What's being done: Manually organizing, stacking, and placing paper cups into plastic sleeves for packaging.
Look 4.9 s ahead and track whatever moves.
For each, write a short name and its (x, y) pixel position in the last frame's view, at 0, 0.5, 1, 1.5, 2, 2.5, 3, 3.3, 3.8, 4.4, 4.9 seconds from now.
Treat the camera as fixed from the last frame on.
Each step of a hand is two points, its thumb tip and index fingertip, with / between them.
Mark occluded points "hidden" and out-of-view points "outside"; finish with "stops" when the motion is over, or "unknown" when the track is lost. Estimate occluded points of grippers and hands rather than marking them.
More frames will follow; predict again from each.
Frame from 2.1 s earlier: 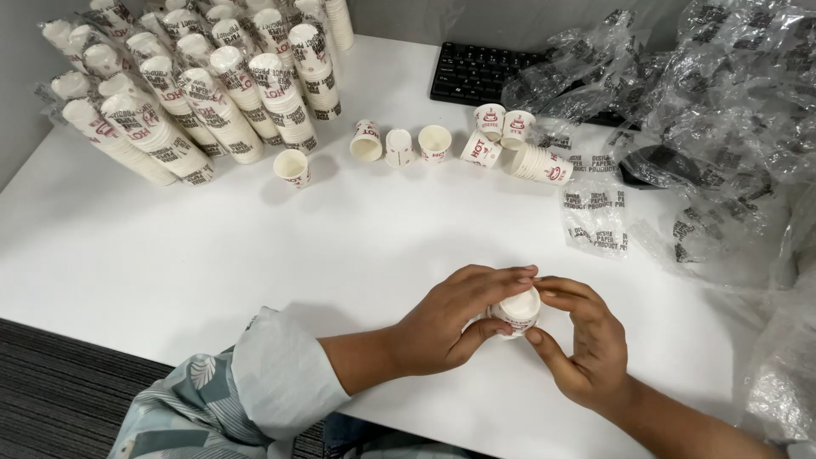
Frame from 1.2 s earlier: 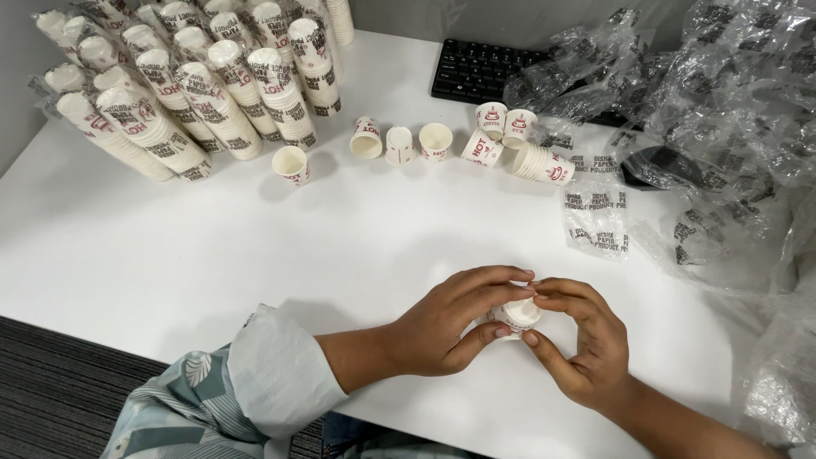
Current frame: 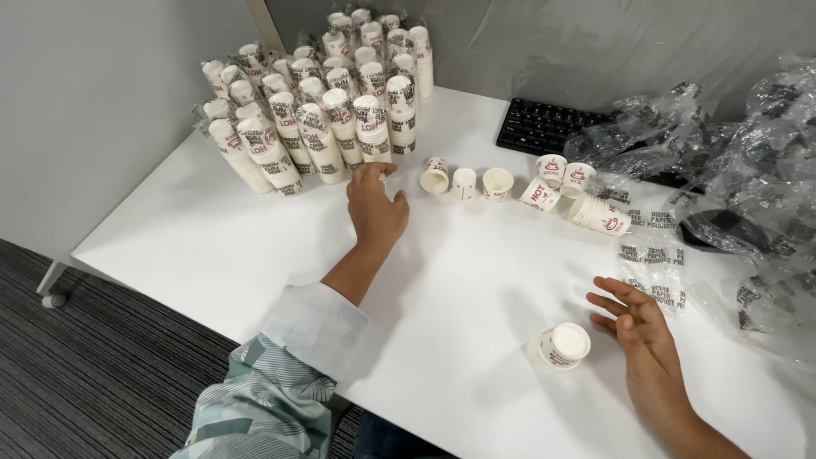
white paper cup with red print: (447, 225) (502, 252) (563, 350) (589, 384) (596, 352) (593, 349) (586, 352) (577, 353) stops
white paper cup with red print: (435, 176) (435, 176) (435, 176) (435, 176) (435, 176) (435, 176) (435, 176) (435, 176) (435, 176) (440, 185) (561, 268)
left hand: (401, 196)/(392, 171) (491, 244)/(495, 236) (557, 377)/(556, 336) (577, 407)/(585, 348) (565, 359)/(581, 324) (567, 362)/(587, 322) (571, 371)/(581, 330) (575, 377)/(586, 330) (552, 337)/(542, 266) (454, 197)/(447, 173) (549, 289)/(539, 250)
right hand: (625, 312)/(607, 285) (604, 368)/(605, 319) (566, 398)/(570, 379) (569, 404)/(606, 366) (604, 370)/(606, 325) (606, 366)/(605, 336) (609, 362)/(592, 334) (604, 365)/(586, 348) (641, 353)/(609, 317) (637, 270)/(599, 274) (593, 311)/(562, 287)

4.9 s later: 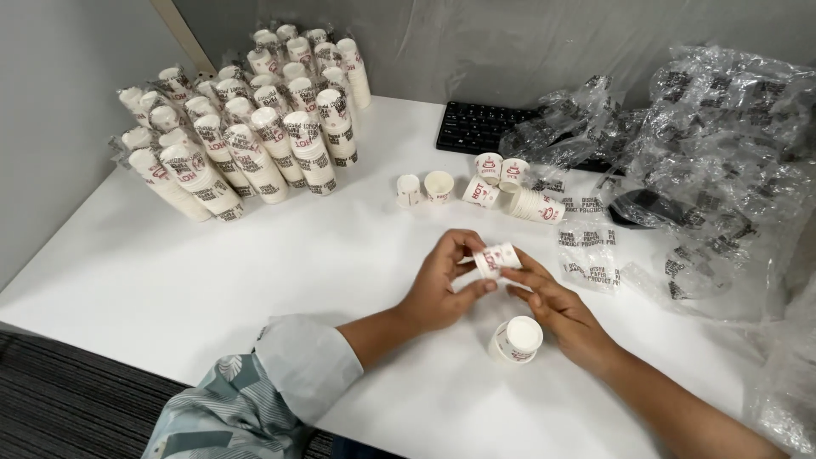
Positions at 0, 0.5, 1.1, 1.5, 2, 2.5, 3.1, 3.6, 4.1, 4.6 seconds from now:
white paper cup with red print: (497, 260) (511, 269) (510, 263) (514, 261) (507, 270) (580, 258) (579, 265) (587, 273) (573, 303) (557, 320)
left hand: (490, 282)/(477, 246) (499, 295)/(489, 260) (489, 284)/(485, 272) (485, 272)/(487, 272) (483, 276)/(482, 279) (441, 236)/(448, 240) (480, 272)/(479, 216) (473, 272)/(443, 222) (519, 389)/(529, 305) (517, 369)/(522, 305)
right hand: (531, 296)/(503, 279) (544, 296)/(509, 272) (552, 299)/(517, 292) (555, 297)/(521, 287) (559, 313)/(515, 293) (577, 282)/(577, 269) (579, 289)/(577, 275) (594, 292)/(604, 284) (579, 319)/(574, 285) (556, 347)/(554, 296)

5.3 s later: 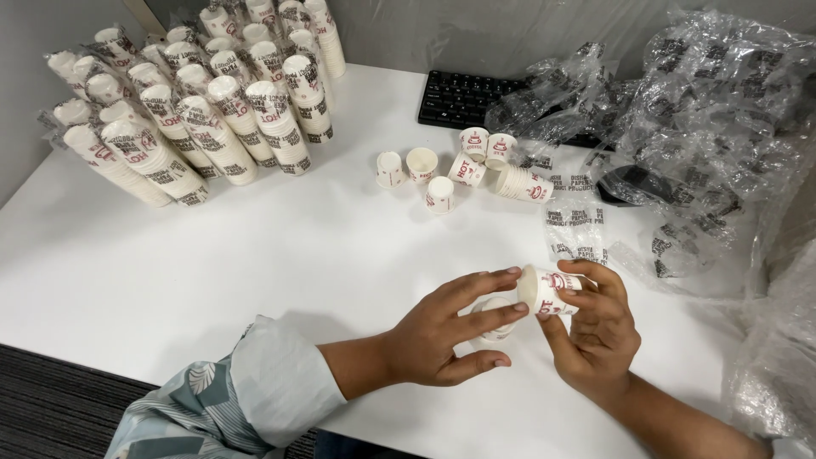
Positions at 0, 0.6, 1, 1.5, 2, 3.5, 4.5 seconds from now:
white paper cup with red print: (548, 292) (552, 290) (539, 303) (513, 321) stops
white paper cup with red print: (439, 194) (439, 194) (439, 194) (439, 194) (439, 194) (440, 190) (483, 275)
left hand: (508, 365)/(524, 306) (502, 350)/(495, 275) (498, 355)/(508, 279) (497, 363)/(510, 283) (497, 344)/(508, 298) (452, 250)/(458, 202) (467, 291)/(461, 266)
right hand: (543, 314)/(565, 292) (553, 313)/(579, 277) (548, 324)/(553, 287) (528, 336)/(530, 304) (521, 334)/(525, 313) (544, 268)/(523, 245) (538, 336)/(543, 283)

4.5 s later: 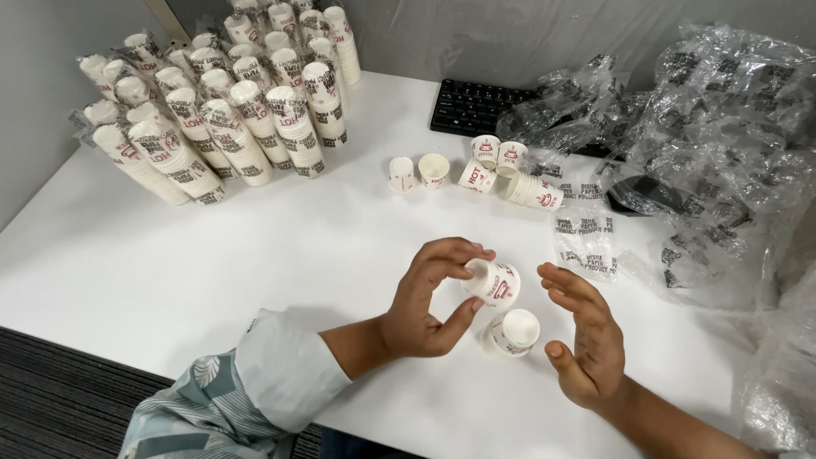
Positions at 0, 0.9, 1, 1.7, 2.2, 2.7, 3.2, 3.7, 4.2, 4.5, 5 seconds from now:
white paper cup with red print: (492, 282) (520, 320) (520, 321) (517, 325) (515, 324) (521, 328) (521, 328) (521, 328) (521, 328) hidden hidden
white paper cup with red print: (433, 171) (433, 171) (433, 171) (433, 171) (433, 171) (434, 169) (465, 225) (499, 267) (541, 311) (541, 325) (528, 318)
white paper cup with red print: (402, 175) (402, 175) (402, 175) (402, 175) (402, 175) (400, 171) (412, 188) (427, 210) stops
left hand: (476, 297)/(471, 271) (499, 331)/(507, 315) (499, 331)/(507, 315) (496, 326)/(516, 312) (494, 334)/(506, 306) (442, 214)/(442, 161) (462, 248)/(460, 232) (487, 290)/(494, 264) (512, 377)/(523, 314) (506, 404)/(537, 321) (513, 353)/(519, 320)
right hand: (546, 343)/(552, 291) (529, 340)/(534, 308) (531, 339)/(535, 308) (525, 344)/(532, 323) (577, 341)/(535, 312) (564, 264)/(537, 247) (560, 271)/(530, 259) (556, 323)/(556, 272) (558, 327)/(562, 290) (555, 347)/(565, 313) (533, 340)/(536, 306)

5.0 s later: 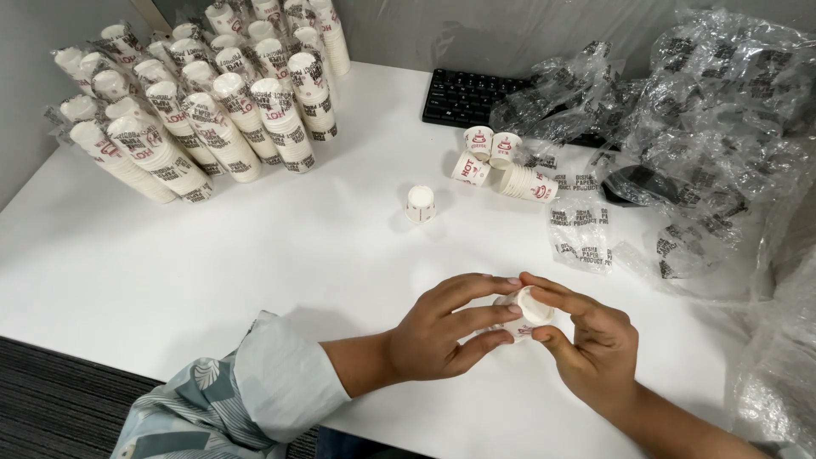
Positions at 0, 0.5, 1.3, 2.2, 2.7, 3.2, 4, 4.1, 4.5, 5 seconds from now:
white paper cup with red print: (420, 203) (420, 203) (420, 203) (485, 276) (500, 306) (525, 314) (535, 306) (534, 307) (533, 312) (526, 311)
left hand: (511, 346)/(517, 313) (508, 334)/(521, 308) (476, 259)/(464, 206) (487, 298)/(482, 246) (489, 325)/(487, 279) (502, 324)/(517, 286) (521, 354)/(524, 283) (521, 351)/(524, 282) (527, 360)/(516, 266) (521, 354)/(510, 269)
right hand: (532, 332)/(535, 297) (536, 331)/(537, 310) (586, 299)/(558, 279) (531, 346)/(544, 285) (542, 338)/(529, 304) (540, 336)/(556, 316) (539, 326)/(564, 280) (537, 326)/(563, 281) (542, 330)/(550, 295) (533, 336)/(543, 306)

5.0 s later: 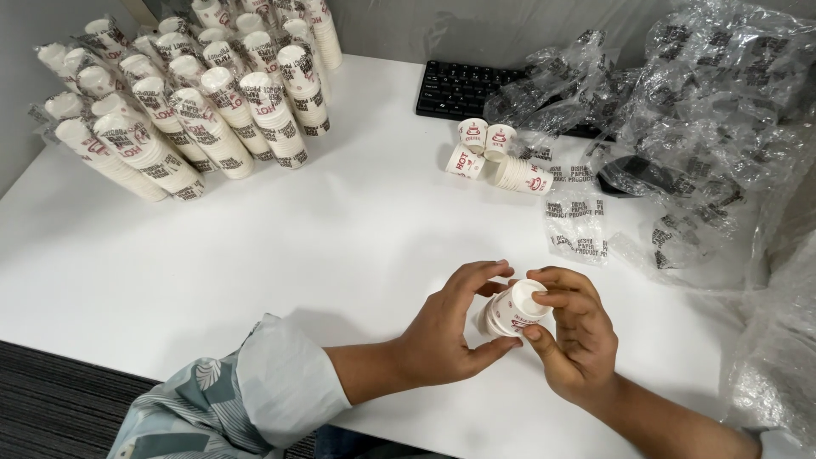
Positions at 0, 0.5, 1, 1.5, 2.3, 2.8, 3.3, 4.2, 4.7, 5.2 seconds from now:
short stack of nested paper cups: (523, 176) (523, 176) (523, 176) (511, 186) (492, 226) (468, 198) stops
white paper cup with red print: hidden hidden hidden hidden (530, 217) (551, 229) (547, 263) (515, 291) stops
left hand: (516, 348)/(504, 263) (515, 344)/(524, 291) (497, 355)/(502, 280) (503, 213)/(503, 184) (507, 250)/(504, 200) (484, 226)/(450, 176) (509, 316)/(515, 264) (496, 310)/(500, 263) (495, 296)/(507, 252) (500, 300)/(516, 270)
right hand: (527, 330)/(537, 300) (528, 331)/(542, 307) (570, 286)/(561, 262) (514, 226)/(529, 183) (533, 227)/(550, 196) (570, 235)/(568, 209) (562, 279)/(581, 251) (537, 300)/(547, 264) (536, 302)/(539, 272) (546, 298)/(538, 276)

